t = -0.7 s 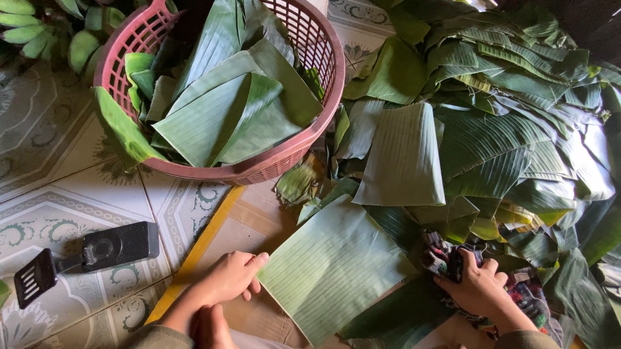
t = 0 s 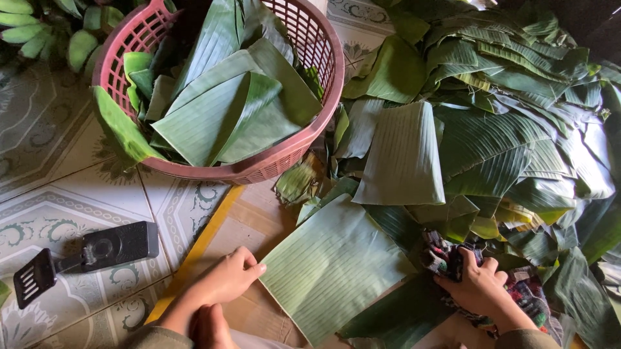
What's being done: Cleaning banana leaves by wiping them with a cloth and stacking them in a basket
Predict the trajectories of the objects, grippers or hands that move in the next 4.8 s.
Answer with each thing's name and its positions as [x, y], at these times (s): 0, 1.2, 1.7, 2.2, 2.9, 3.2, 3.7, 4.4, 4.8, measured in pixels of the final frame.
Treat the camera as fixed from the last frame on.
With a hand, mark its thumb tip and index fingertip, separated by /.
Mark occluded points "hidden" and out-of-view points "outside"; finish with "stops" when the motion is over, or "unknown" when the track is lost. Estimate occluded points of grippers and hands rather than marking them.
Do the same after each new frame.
pale green rectangular banana leaf piece: [333, 269] [304, 261] [300, 259] [296, 259] [305, 250] [310, 254] [314, 255] [331, 249] [337, 251]
multicolored knitted cloth: [485, 286] [434, 300] hidden hidden [437, 272] [437, 290] [459, 289] [462, 268] [493, 239]
left hand: [260, 266]/[250, 272] [259, 272]/[249, 282] [255, 256]/[248, 265] [249, 248]/[245, 253] [257, 270]/[254, 275] [253, 282]/[251, 291] [255, 276]/[252, 286] [266, 270]/[268, 274] [271, 272]/[271, 273]
right hand: [437, 278]/[463, 249] [213, 308]/[206, 299] unknown

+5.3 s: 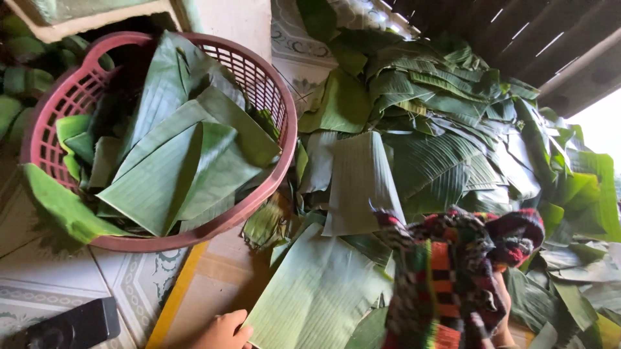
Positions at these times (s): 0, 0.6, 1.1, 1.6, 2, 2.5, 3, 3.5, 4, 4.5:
pale green rectangular banana leaf piece: [315, 294] [309, 297] [303, 295] [323, 283] [301, 298] [324, 321] [315, 313] [312, 317] [302, 312] [294, 282]
multicolored knitted cloth: [451, 276] [417, 257] [380, 285] [271, 327] [352, 259] [395, 295] [380, 295] [385, 293] [390, 291] [393, 290]
left hand: [245, 331]/[244, 333] [242, 335]/[243, 336] [240, 333]/[235, 338] [248, 328]/[251, 328] [248, 332]/[247, 336] [228, 300]/[234, 287] outside/[250, 341] [251, 339]/[241, 324] [244, 336]/[234, 318] [221, 286]/[232, 266]
right hand: [430, 262]/[438, 232] [434, 263]/[467, 237] [374, 326]/[375, 265] [295, 313]/[286, 296] [344, 275]/[351, 264] [404, 315]/[395, 274] [391, 315]/[387, 274] [395, 304]/[392, 269] [399, 291]/[403, 263] [399, 290]/[401, 261]

